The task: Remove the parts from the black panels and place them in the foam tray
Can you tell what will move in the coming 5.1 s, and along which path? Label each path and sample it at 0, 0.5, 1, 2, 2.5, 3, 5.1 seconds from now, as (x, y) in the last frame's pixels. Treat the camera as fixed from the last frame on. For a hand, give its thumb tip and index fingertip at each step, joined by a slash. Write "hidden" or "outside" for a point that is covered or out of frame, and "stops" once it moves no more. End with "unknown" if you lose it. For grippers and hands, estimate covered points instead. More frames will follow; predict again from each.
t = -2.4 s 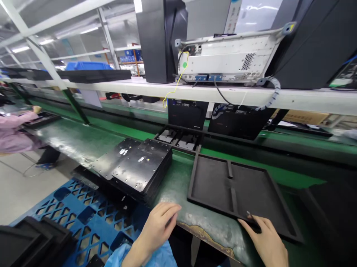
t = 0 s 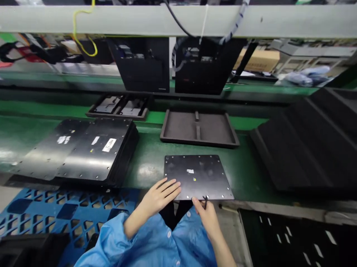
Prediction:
black hinged panel with small sticker: (196, 177) (188, 177) (183, 176) (186, 177) (192, 176) (195, 175) (193, 178)
left hand: (172, 194)/(180, 189) (192, 199)/(195, 179) (206, 169)/(203, 158) (203, 169)/(203, 157) (198, 199)/(204, 187) (203, 196)/(211, 186) (207, 163)/(209, 160)
right hand: (192, 196)/(197, 210) (220, 213)/(208, 215) (219, 209)/(210, 208) (220, 206)/(212, 206) (223, 205)/(218, 212) unknown

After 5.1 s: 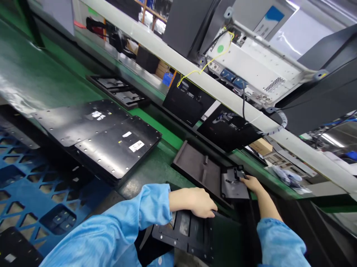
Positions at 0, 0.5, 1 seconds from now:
flat display screen part: (234, 182) (219, 181) (217, 181)
left hand: (214, 218)/(213, 213) (212, 222)/(210, 218) (199, 235)/(206, 227)
right hand: (239, 174)/(240, 176) (223, 168)/(227, 167) (236, 231)/(235, 229)

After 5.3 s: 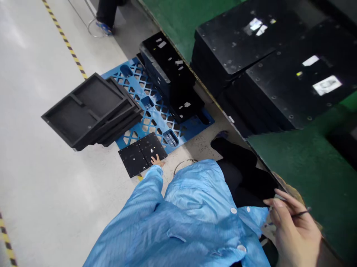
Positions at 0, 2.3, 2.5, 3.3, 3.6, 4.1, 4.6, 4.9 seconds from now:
black hinged panel with large white label: (310, 76) (288, 195) (279, 197) (254, 176) (252, 176) (254, 177) (264, 186) (269, 189)
left hand: (166, 156)/(162, 154) (303, 219)/(324, 223) (288, 210)/(312, 221) (349, 223)/outside outside outside (292, 230)/(339, 239) (314, 235)/(342, 241)

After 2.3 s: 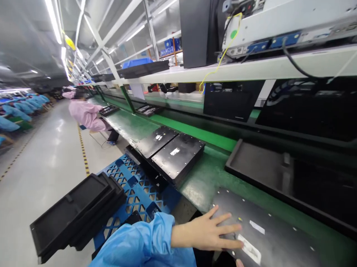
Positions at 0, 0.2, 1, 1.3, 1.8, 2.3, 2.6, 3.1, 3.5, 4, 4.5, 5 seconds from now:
black hinged panel with large white label: (262, 236) (260, 245) (236, 227) (234, 228) (237, 229) (243, 236) (247, 237) (252, 224) (255, 225) (260, 238) (266, 254) (271, 248)
flat display screen part with flex cable: hidden hidden hidden hidden hidden hidden hidden (247, 227) (248, 230) outside (348, 205) (320, 190)
left hand: (225, 247)/(241, 243) (223, 245)/(241, 248) (267, 235)/(269, 216) (276, 238)/(274, 220) (276, 237)/(273, 218) outside/(270, 261) (246, 266)/(267, 261) (269, 217)/(281, 219) (272, 211)/(283, 212) unknown

